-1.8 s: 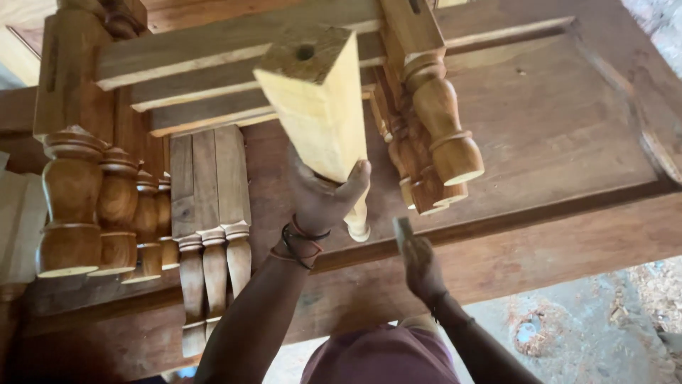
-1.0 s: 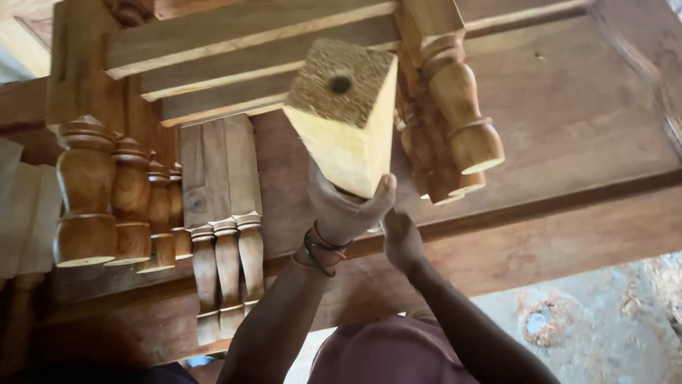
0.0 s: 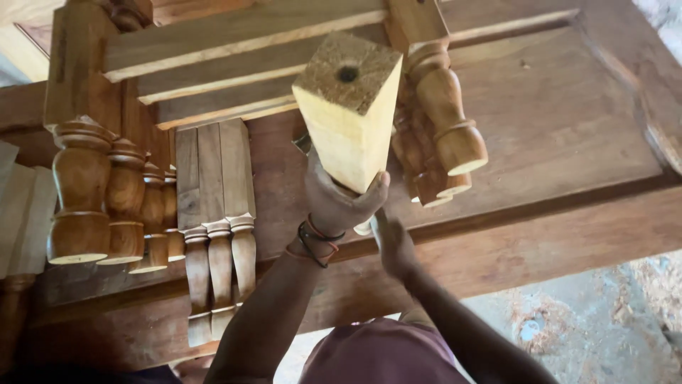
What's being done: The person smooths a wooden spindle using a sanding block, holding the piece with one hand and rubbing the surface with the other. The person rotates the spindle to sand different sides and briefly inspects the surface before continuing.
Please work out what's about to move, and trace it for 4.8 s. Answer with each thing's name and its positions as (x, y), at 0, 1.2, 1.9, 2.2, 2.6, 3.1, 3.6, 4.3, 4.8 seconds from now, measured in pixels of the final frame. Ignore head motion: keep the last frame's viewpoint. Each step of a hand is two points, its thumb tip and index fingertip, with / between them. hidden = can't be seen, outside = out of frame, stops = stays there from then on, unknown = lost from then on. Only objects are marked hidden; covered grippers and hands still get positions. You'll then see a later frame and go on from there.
pale wooden spindle with square end: (351, 130) (375, 144) (371, 145) (378, 141) (379, 135) (387, 133) (386, 137) (388, 136) (389, 143)
small flat sanding block: (377, 227) (379, 242) (395, 247) hidden hidden hidden hidden hidden hidden
left hand: (385, 176)/(349, 133) (389, 192)/(366, 146) (409, 185)/(319, 137) (411, 177)/(348, 133) (409, 174)/(345, 134) (410, 172)/(348, 138) (411, 174)/(347, 139) (411, 173)/(344, 136) (412, 181)/(349, 139)
right hand: (380, 232)/(379, 210) (382, 236)/(378, 224) (397, 259)/(391, 246) (378, 228)/(374, 216) (377, 227)/(375, 215) (368, 229)/(379, 208) (386, 231)/(383, 215) (387, 231)/(383, 216) (385, 243)/(387, 222)

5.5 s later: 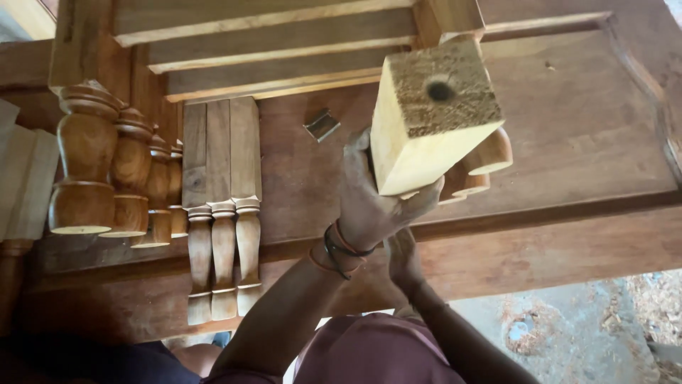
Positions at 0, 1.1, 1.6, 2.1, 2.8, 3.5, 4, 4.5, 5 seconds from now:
pale wooden spindle with square end: (422, 139) (432, 136) (424, 146) (422, 141) (425, 147) (418, 153) (403, 158) (379, 140) (399, 147)
left hand: (442, 184)/(387, 129) (441, 192)/(397, 125) (441, 193)/(408, 137) (437, 191)/(401, 128) (436, 197)/(405, 132) (440, 203)/(407, 123) (433, 208)/(415, 154) (413, 200)/(401, 172) (433, 202)/(417, 163)
right hand: (392, 239)/(392, 225) (394, 226)/(390, 211) (392, 210)/(390, 196) (405, 192)/(405, 173) (400, 241)/(394, 235) (398, 237)/(399, 224) (397, 231)/(397, 226) (389, 209)/(387, 206) (391, 227)/(392, 220)

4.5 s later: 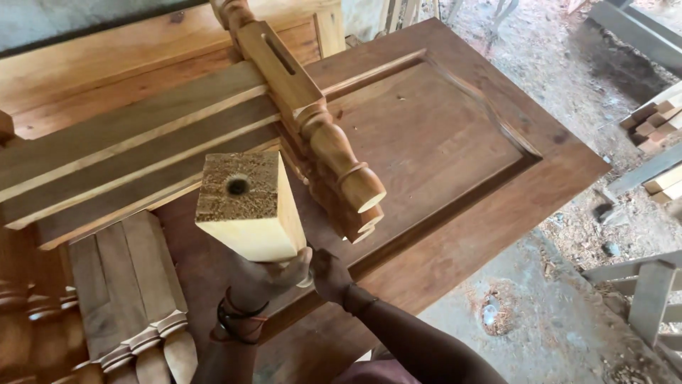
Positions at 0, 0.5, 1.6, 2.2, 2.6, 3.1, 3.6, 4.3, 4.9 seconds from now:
pale wooden spindle with square end: (256, 221) (270, 222) (262, 208) (268, 204) stops
small flat sanding block: hidden hidden (347, 280) (325, 278) (326, 282) (326, 283) (325, 285) (346, 286) (322, 275)
left hand: (307, 257)/(288, 239) (319, 254)/(291, 228) (304, 243)/(252, 206) (306, 234)/(258, 204) (307, 234)/(266, 203) (306, 236)/(265, 204) (307, 236)/(263, 202) (300, 237)/(258, 199) (304, 239)/(263, 202)
right hand: (311, 267)/(308, 266) (323, 282)/(322, 274) (354, 284)/(348, 284) (322, 276)/(320, 273) (324, 272)/(323, 270) (316, 262)/(311, 255) (323, 279)/(320, 268) (353, 293)/(342, 287) (321, 269)/(317, 274)

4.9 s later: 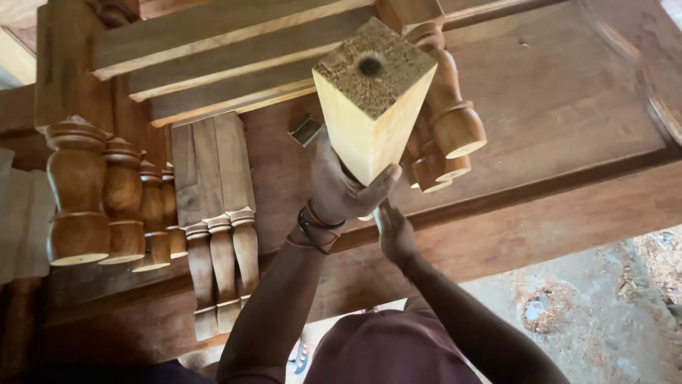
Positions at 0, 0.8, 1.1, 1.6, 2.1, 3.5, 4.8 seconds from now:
small flat sanding block: (382, 218) (396, 201) (377, 226) hidden hidden (381, 230) hidden
left hand: (392, 171)/(360, 120) (400, 175)/(335, 100) (409, 163)/(347, 117) (410, 157)/(351, 119) (409, 153)/(348, 117) (407, 150)/(350, 115) (406, 166)/(360, 116)
right hand: (383, 211)/(376, 215) (395, 195)/(389, 190) (380, 223)/(374, 218) (377, 215)/(374, 205) (372, 208)/(374, 207) (386, 237)/(381, 227) (379, 203)/(375, 198)

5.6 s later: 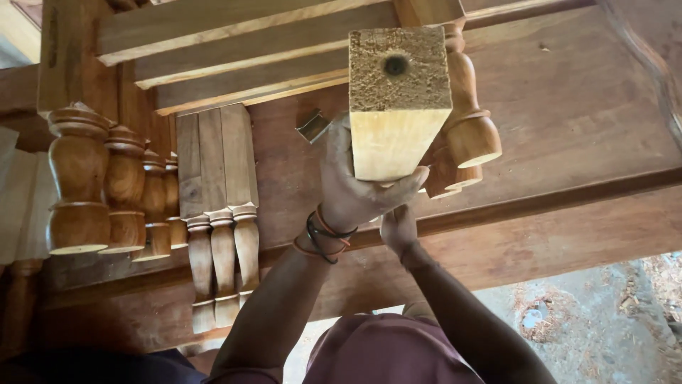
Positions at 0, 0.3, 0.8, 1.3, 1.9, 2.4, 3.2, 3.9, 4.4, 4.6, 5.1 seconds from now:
pale wooden spindle with square end: (393, 119) (395, 120) (379, 119) (376, 116) (381, 123) (395, 123) (393, 115) (394, 119) (391, 114) (388, 114) (392, 121)
small flat sanding block: hidden (388, 226) (395, 247) (392, 240) (388, 230) (385, 229) (384, 231) (386, 235) (386, 225) (384, 227) (391, 235)
left hand: (423, 172)/(380, 120) (423, 174)/(375, 114) (418, 174)/(373, 109) (414, 159)/(359, 113) (415, 163)/(372, 124) (416, 166)/(362, 119) (413, 159)/(370, 119) (413, 162)/(383, 125) (411, 169)/(380, 125) stops
right hand: (385, 207)/(381, 202) (388, 233)/(385, 220) (405, 258)/(398, 253) (386, 196)/(381, 198) (391, 228)/(384, 225) (388, 221)/(384, 220) (390, 219)/(387, 213) (388, 230)/(385, 222) (387, 220)/(386, 212) (387, 216)/(385, 211) (396, 241)/(390, 233)

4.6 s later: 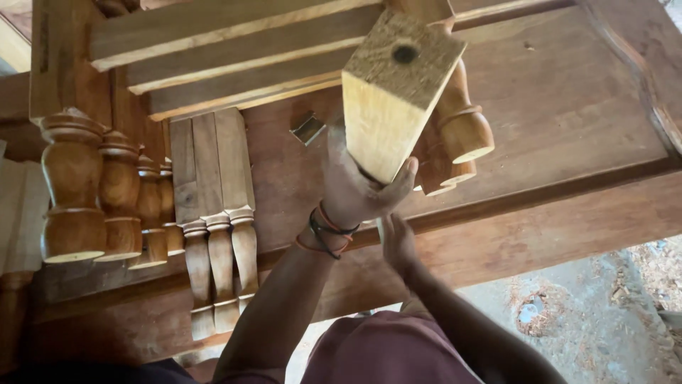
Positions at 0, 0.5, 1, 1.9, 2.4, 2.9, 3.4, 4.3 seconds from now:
pale wooden spindle with square end: (391, 111) (395, 118) (392, 115) (385, 110) (401, 132) (406, 125) (406, 121) (392, 122)
small flat sanding block: (383, 226) (389, 233) (396, 235) (409, 237) (388, 240) hidden hidden (382, 238)
left hand: (412, 163)/(382, 123) (414, 165)/(386, 122) (412, 167)/(383, 119) (411, 173)/(360, 114) (436, 173)/(384, 129) (434, 170)/(388, 133) (433, 170)/(384, 133) (426, 167)/(371, 130)
right hand: (386, 215)/(383, 210) (395, 240)/(389, 232) (387, 203)/(382, 198) (411, 247)/(404, 251) (390, 229)/(384, 229) (383, 214)/(384, 202) (376, 215)/(380, 205) (386, 225)/(382, 212)

